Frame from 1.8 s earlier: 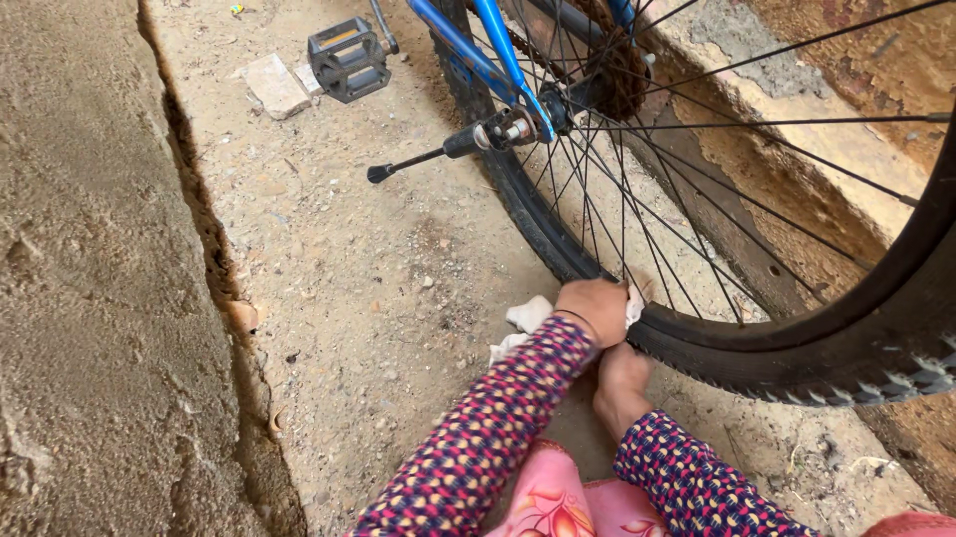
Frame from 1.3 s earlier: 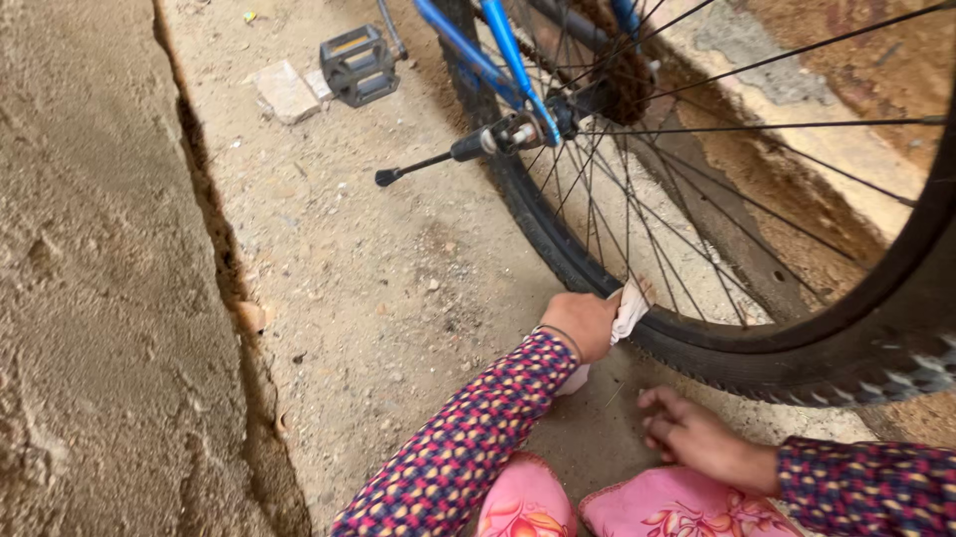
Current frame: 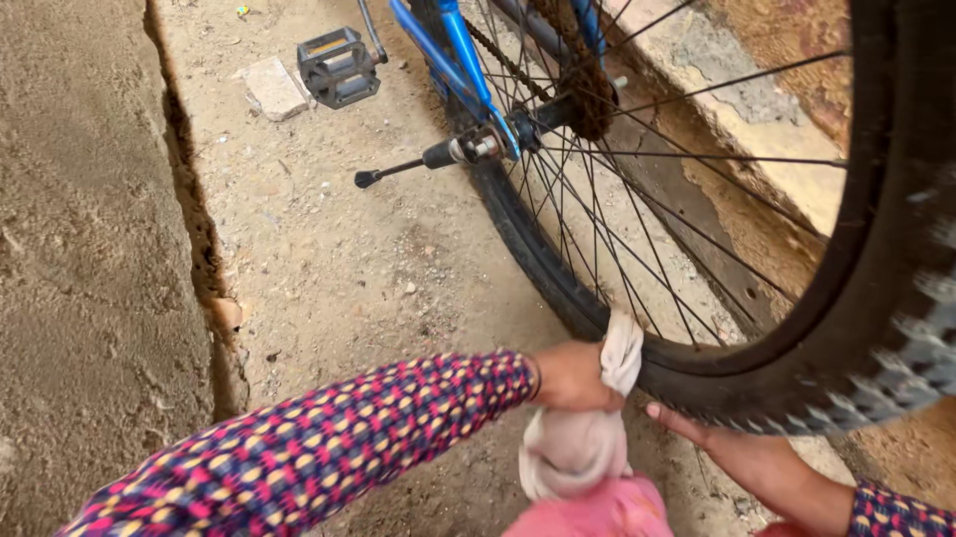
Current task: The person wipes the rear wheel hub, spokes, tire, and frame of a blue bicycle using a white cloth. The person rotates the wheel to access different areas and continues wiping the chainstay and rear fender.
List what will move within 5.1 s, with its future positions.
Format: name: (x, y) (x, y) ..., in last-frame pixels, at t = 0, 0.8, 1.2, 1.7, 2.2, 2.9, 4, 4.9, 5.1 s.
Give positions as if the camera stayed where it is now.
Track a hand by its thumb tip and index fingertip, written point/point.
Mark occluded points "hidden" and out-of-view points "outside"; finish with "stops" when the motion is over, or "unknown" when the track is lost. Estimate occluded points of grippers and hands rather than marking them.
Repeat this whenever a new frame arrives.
white cloth: (592, 415) (585, 416) (571, 399) (596, 411) (599, 378) (627, 379) (639, 427) (663, 422) (670, 442)
left hand: (618, 405)/(612, 374) (603, 400)/(590, 392) (607, 357)/(613, 340) (618, 397)/(612, 391) (605, 375)/(611, 346) (633, 391)/(635, 368) (679, 404)/(675, 392) (687, 402)/(683, 387) (672, 400)/(668, 379)
right hand: (655, 418)/(668, 399) (666, 430)/(664, 411) (665, 440)/(652, 409) (642, 410)/(657, 399) (644, 413)/(660, 405) (648, 418)/(670, 404) (677, 420)/(675, 385) (684, 404)/(682, 363) (686, 409)/(686, 359)

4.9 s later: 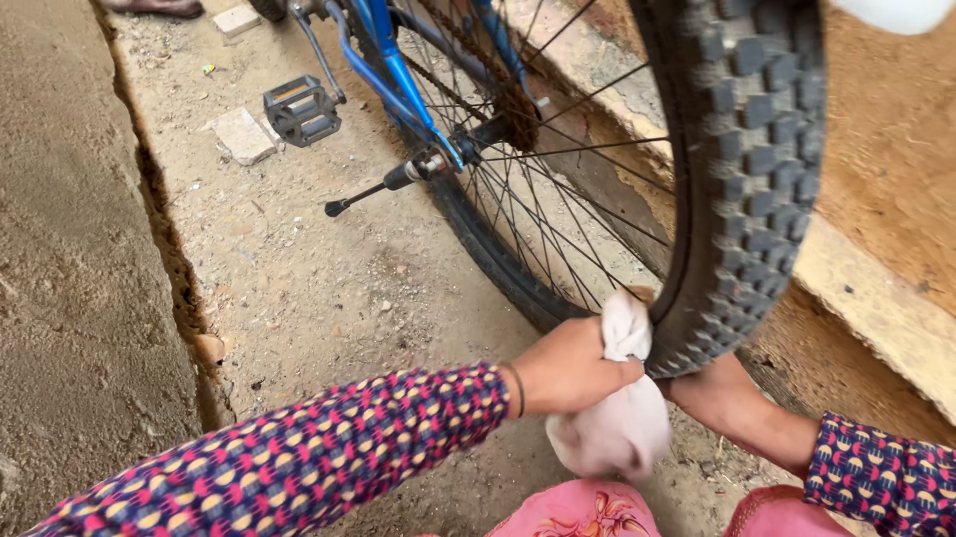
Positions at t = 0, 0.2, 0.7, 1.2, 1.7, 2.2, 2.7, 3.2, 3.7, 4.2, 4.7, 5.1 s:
white cloth: (618, 391) (627, 409) (570, 388) outside (865, 177) (732, 240) (686, 231) (413, 158) (352, 129) (436, 16) (469, 97) (482, 2)
left hand: (636, 369)/(635, 357) (623, 369)/(621, 352) (597, 379)/(575, 360) outside (617, 253)/(581, 248) (654, 286)/(651, 254) (662, 273)/(656, 278) (254, 83)/(300, 74) (198, 23)/(271, 17) outside (482, 83)/(485, 59) outside
right hand: (644, 377)/(639, 340) (644, 381)/(640, 335) (748, 297)/(750, 253) (884, 239)/outside (873, 139)/(921, 61) (753, 189)/(787, 130) (706, 211)/(736, 147) (672, 328)/(643, 258) (390, 173)/(380, 127) (499, 52)/(511, 30) (577, 107)/(572, 94) (609, 78)/(582, 67)

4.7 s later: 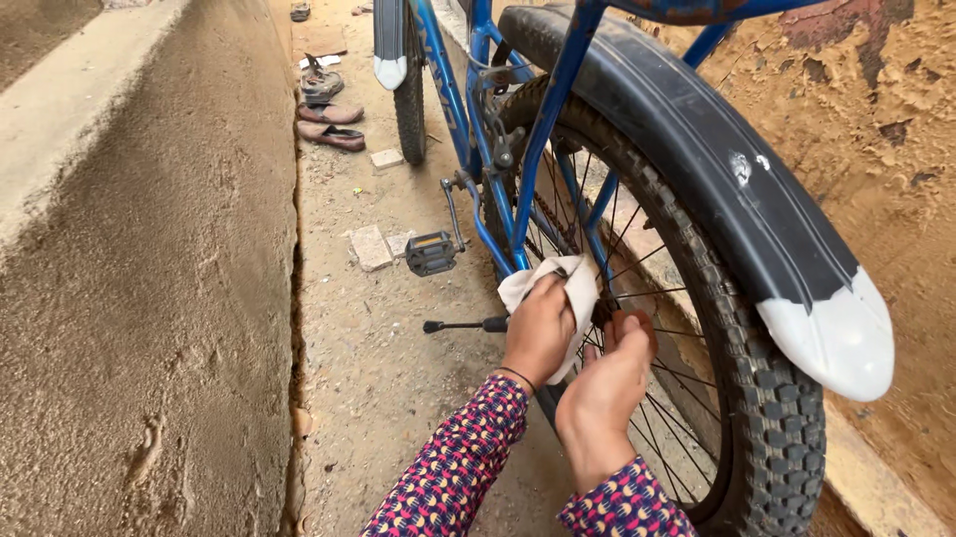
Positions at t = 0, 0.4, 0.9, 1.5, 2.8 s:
white cloth: (559, 298) (583, 252) (583, 254) (563, 266) (554, 303)
left hand: (570, 293)/(576, 274) (616, 248)/(618, 219) (584, 204)/(572, 164) (547, 250)/(524, 224) (557, 298)/(552, 282)
right hand: (637, 329)/(635, 310) (663, 321)/(646, 295) (657, 305)/(639, 289) (649, 296)/(637, 283) (648, 295)/(627, 295)

